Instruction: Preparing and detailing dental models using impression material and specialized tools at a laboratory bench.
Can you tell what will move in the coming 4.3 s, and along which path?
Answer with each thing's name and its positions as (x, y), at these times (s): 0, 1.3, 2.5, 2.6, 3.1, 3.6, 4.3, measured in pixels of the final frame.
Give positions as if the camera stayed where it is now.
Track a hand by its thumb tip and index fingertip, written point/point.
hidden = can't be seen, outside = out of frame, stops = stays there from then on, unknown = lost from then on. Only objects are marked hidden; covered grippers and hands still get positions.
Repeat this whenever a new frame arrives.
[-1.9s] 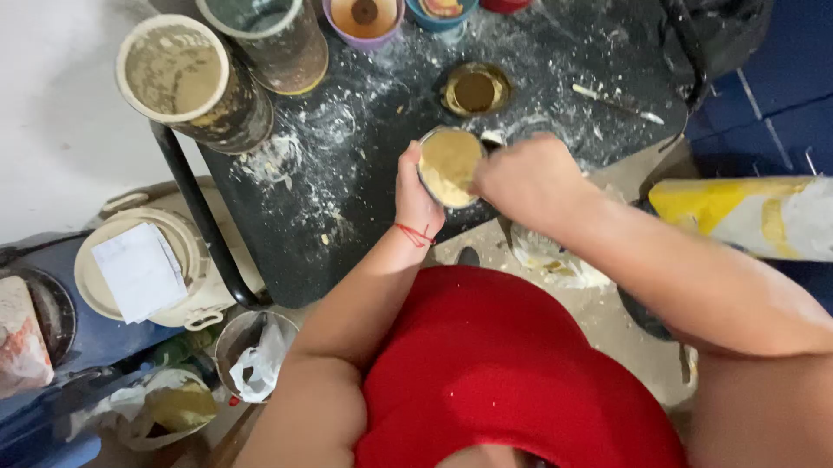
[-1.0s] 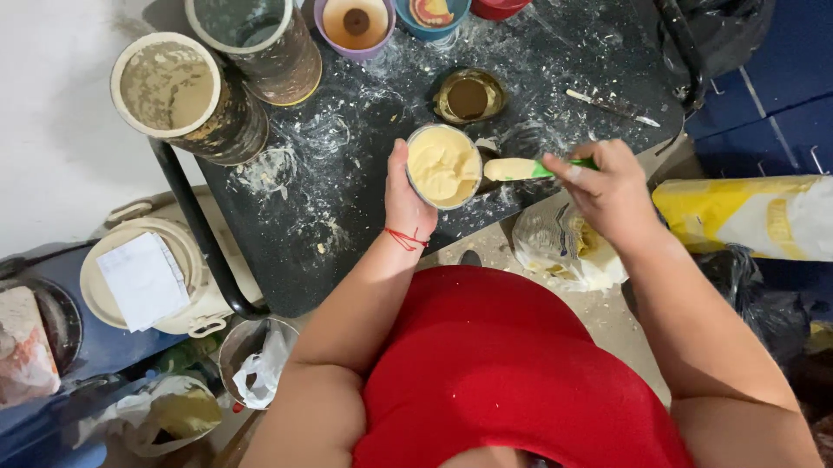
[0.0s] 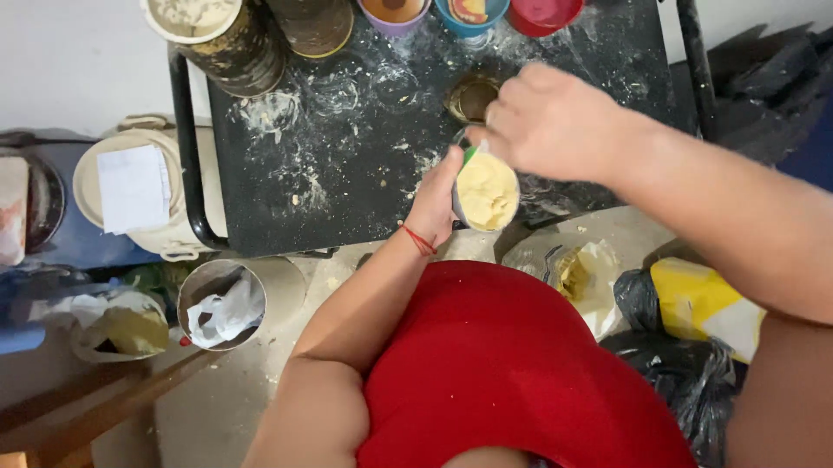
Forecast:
clear plastic mixing bowl: (485, 189) (392, 165) (443, 167) (439, 167) (440, 168) (472, 179) (440, 157)
green spatula: (471, 152) (394, 187) (511, 173) (531, 172) (520, 184) (455, 139) (469, 161)
left hand: (457, 148)/(483, 168) (347, 143)/(377, 123) (398, 142)/(427, 137) (396, 143)/(421, 137) (400, 139)/(422, 132) (443, 155)/(460, 148) (410, 141)/(416, 120)
right hand: (484, 133)/(476, 131) (414, 190)/(420, 199) (544, 179)/(518, 172) (567, 178)/(544, 171) (537, 182)/(544, 194) (485, 124)/(470, 117) (480, 169)/(501, 173)

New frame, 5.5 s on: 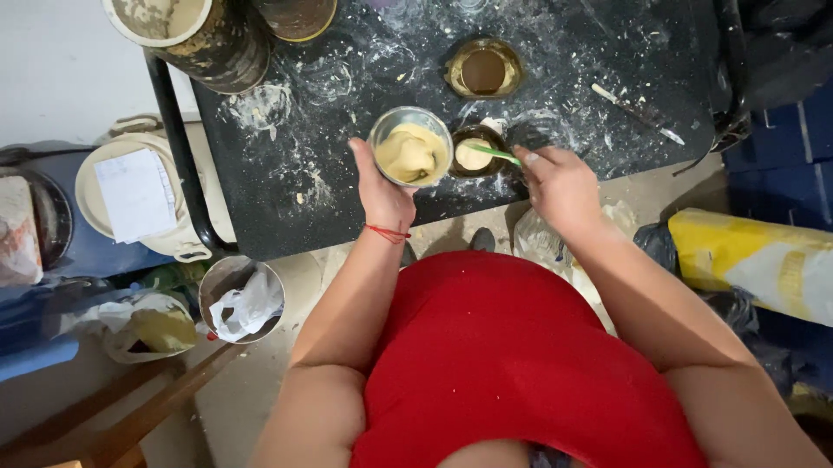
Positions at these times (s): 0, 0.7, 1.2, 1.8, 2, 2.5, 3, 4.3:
clear plastic mixing bowl: (410, 147) (433, 150) (412, 142) (417, 148) (435, 152) (457, 154) (446, 137) (400, 141)
green spatula: (501, 155) (462, 187) (511, 148) (499, 159) (473, 159) (475, 145) (465, 187) (509, 148)
left hand: (353, 139)/(382, 126) (396, 135)/(406, 119) (359, 138)/(385, 125) (374, 136)/(387, 115) (396, 135)/(411, 112) (435, 138)/(434, 117) (402, 132)/(414, 106) (343, 142)/(364, 117)
right hand: (528, 170)/(517, 157) (470, 193)/(474, 193) (521, 162)/(518, 155) (517, 176)/(510, 162) (499, 171)/(488, 158) (507, 156)/(498, 151) (475, 192)/(467, 191) (522, 157)/(512, 153)

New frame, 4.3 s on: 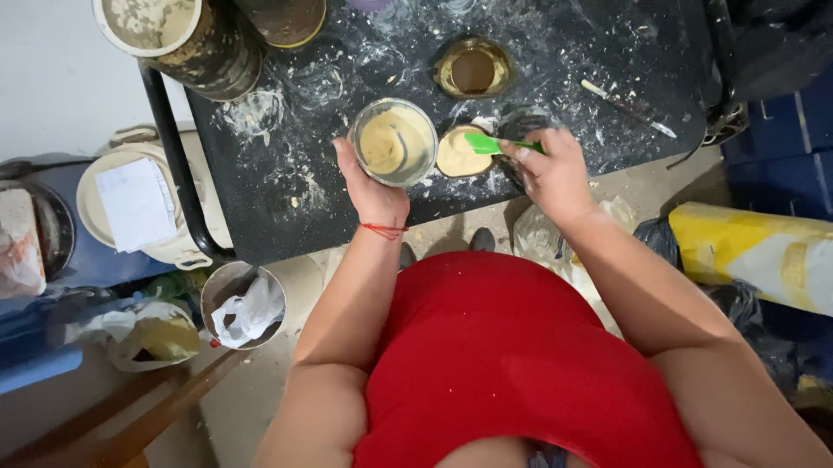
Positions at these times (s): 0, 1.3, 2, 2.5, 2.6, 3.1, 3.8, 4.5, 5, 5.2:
clear plastic mixing bowl: (393, 142) (431, 156) (486, 162) (455, 156) (460, 148) (375, 149) (389, 168) (427, 159) (416, 173) (381, 175)
green spatula: (501, 146) (509, 160) (518, 112) (463, 185) (462, 185) (484, 148) (490, 149) (460, 154) (455, 171) (446, 180)
left hand: (336, 144)/(356, 120) (399, 131)/(413, 114) (464, 139)/(469, 124) (420, 148)/(432, 110) (417, 167)/(436, 106) (328, 143)/(342, 125) (345, 160)/(354, 140) (382, 135)/(408, 123) (383, 142)/(399, 131) (341, 149)/(360, 135)
right hand: (514, 154)/(505, 151) (528, 171)/(527, 166) (528, 112)/(499, 111) (474, 207)/(468, 196) (476, 210)/(466, 203) (508, 156)/(494, 146) (516, 161)/(505, 153) (494, 167)/(483, 154) (472, 187)/(470, 177) (460, 184)/(463, 195)

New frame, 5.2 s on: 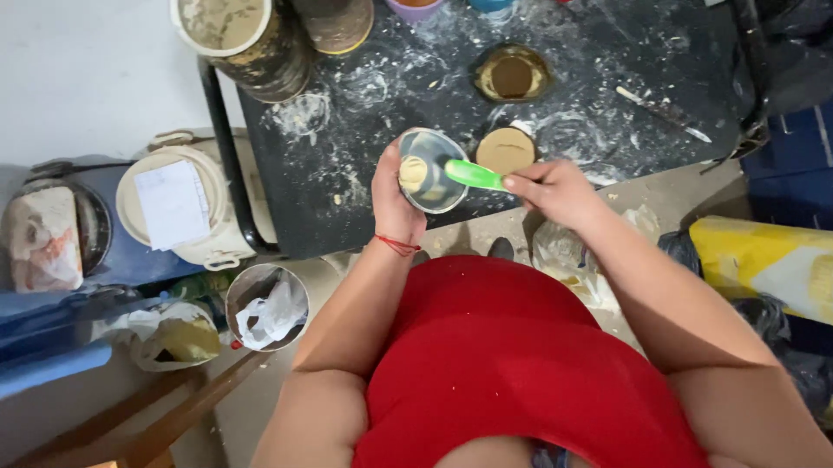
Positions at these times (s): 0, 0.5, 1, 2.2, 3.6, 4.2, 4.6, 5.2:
clear plastic mixing bowl: (431, 170) (416, 137) (418, 121) stops
green spatula: (487, 178) (467, 115) (410, 112) (420, 109) stops
left hand: (394, 145)/(411, 132) (389, 143)/(387, 126) (408, 152)/(392, 138) (416, 213)/(411, 213) (395, 220)/(393, 224) (388, 235)/(386, 237) (387, 239)/(386, 240) (405, 241)/(402, 243)
right hand: (505, 180)/(508, 191) (475, 136)/(464, 145) (435, 113)/(424, 99) outside outside outside outside outside

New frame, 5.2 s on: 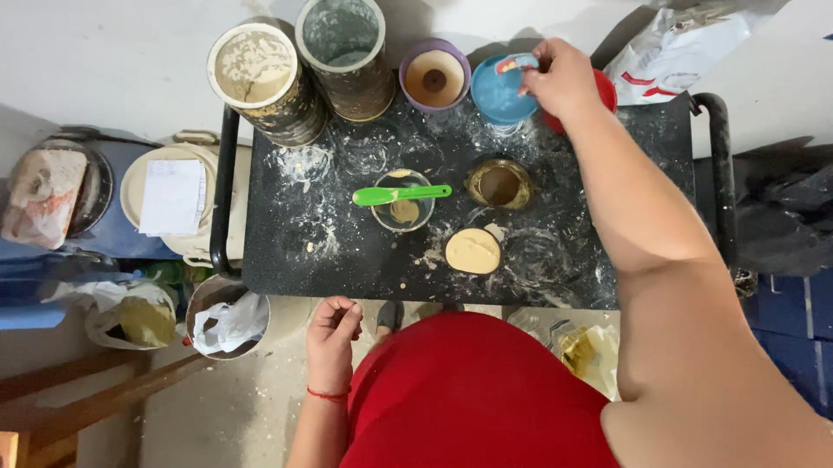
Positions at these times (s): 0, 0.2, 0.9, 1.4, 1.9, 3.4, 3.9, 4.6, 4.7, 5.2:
blue and pink U-shaped dental model: (517, 65) (531, 74) (676, 419) outside (569, 444) (504, 261) (473, 244) stops
left hand: (356, 308)/(353, 310) (352, 316)/(349, 318) (307, 346)/(305, 347) (334, 332)/(329, 326) (428, 243)/(428, 158) (456, 286)/(452, 220) (445, 287)/(438, 237) (462, 288)/(464, 250) stops
right hand: (526, 79)/(530, 61) (533, 86)/(543, 68) (674, 438)/(699, 432) outside (569, 449)/(578, 453) (505, 267)/(510, 252) (481, 247)/(483, 236) (499, 254)/(496, 242) stops

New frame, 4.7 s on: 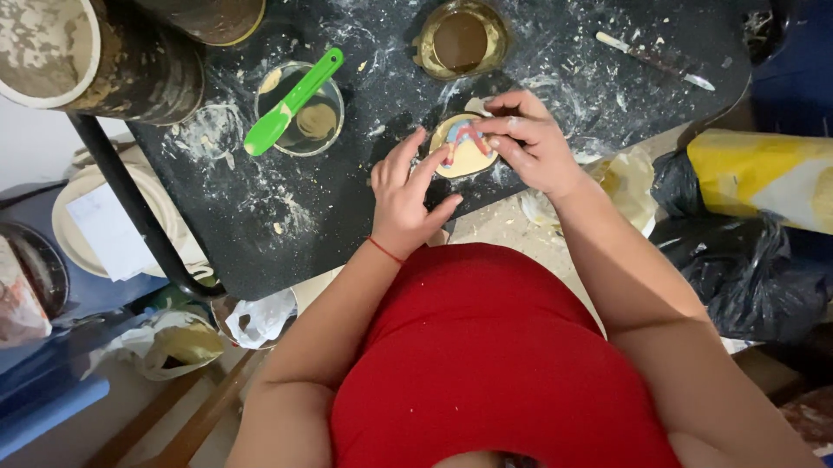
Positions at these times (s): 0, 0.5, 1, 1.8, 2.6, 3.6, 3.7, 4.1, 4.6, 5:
blue and pink U-shaped dental model: (463, 137) (462, 137) (464, 138) (462, 139) (464, 139) (454, 150) (454, 150) (456, 154) stops
left hand: (464, 196)/(447, 151) (461, 192)/(448, 149) (458, 193)/(440, 147) (456, 192)/(450, 151) (471, 224)/(402, 147) (421, 172)/(417, 108) (412, 165)/(422, 108) (426, 188)/(445, 155) (423, 186)/(453, 161) (421, 187)/(452, 162)
right hand: (489, 138)/(478, 126) (489, 139)/(475, 128) (493, 138)/(478, 120) (490, 139)/(473, 129) (516, 122)/(502, 81) (510, 129)/(501, 101) (508, 131)/(505, 108) (476, 150)/(477, 126) stops

